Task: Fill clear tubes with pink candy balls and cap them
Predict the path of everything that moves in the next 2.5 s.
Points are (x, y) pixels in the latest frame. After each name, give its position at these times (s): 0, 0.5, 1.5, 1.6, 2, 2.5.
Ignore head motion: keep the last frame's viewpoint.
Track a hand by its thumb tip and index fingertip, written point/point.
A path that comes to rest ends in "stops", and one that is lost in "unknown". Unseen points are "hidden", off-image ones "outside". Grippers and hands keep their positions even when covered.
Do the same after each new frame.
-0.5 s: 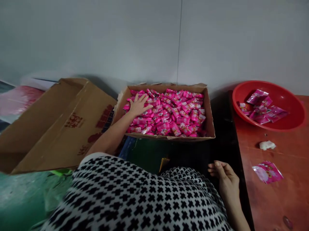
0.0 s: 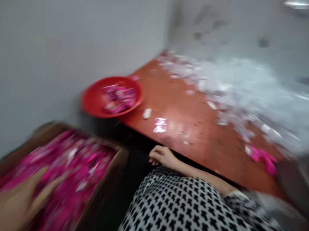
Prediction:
right hand: (149, 154)/(151, 157) (292, 180)/(289, 182) (264, 164)/(260, 168) (262, 163)/(259, 168) (263, 164)/(258, 168) (269, 171)/(262, 173)

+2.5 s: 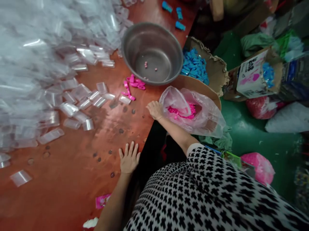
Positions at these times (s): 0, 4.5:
grey plastic basin: (152, 54) outside
left hand: (139, 152)/(137, 144) outside
right hand: (146, 107)/(148, 107) (290, 4)/(288, 7)

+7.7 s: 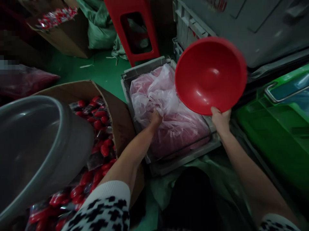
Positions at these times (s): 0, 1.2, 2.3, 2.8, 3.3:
red plastic bowl: (211, 76) (182, 115) (178, 122) (182, 118) (100, 65)
translucent plastic candy bag: (167, 112) (158, 132) (154, 124) (154, 125) hidden
heap of pink candy balls: hidden (175, 122) (178, 121) (182, 115) (30, 68)
left hand: (164, 118)/(164, 115) outside/(183, 228) (166, 201)/(167, 202) (163, 205)/(165, 206) unknown
right hand: (212, 109)/(218, 98) (195, 122)/(195, 112) (192, 139)/(193, 136) (198, 141)/(201, 134) (53, 152)/(45, 84)

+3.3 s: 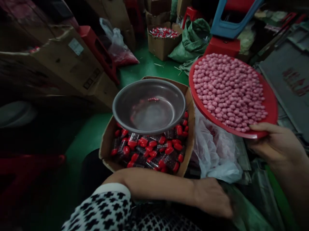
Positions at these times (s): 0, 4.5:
red plastic bowl: (233, 95) (216, 135)
heap of pink candy balls: (229, 92) (146, 105)
right hand: (247, 126)/(253, 107) (223, 152)/(224, 148)

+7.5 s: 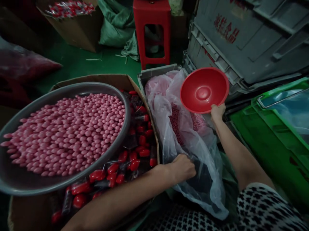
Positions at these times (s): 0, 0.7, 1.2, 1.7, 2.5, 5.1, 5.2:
red plastic bowl: hidden (186, 89) (235, 78) (174, 112) (172, 113) hidden hidden
translucent plastic candy bag: (186, 138) (184, 141) (181, 129) (178, 105) (178, 105) hidden hidden
left hand: (188, 171)/(185, 175) (186, 167)/(184, 171) (190, 158)/(190, 159) (171, 114)/(164, 102) outside unknown

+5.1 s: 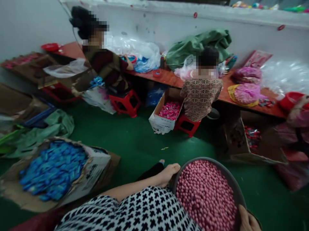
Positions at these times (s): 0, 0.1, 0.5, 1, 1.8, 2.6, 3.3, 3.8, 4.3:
grey plastic basin: (209, 198) (201, 191) (156, 135) (128, 104) (63, 87) (2, 68) outside (7, 55) (21, 55)
heap of pink candy balls: (205, 196) (199, 189) (156, 137) (129, 106) (65, 88) (5, 70) outside (10, 57) (23, 57)
left hand: (183, 165)/(177, 172) (174, 160)/(171, 168) (128, 132)/(132, 136) (101, 108)/(108, 109) (37, 91)/(48, 98) outside outside outside (12, 49)/(14, 54)

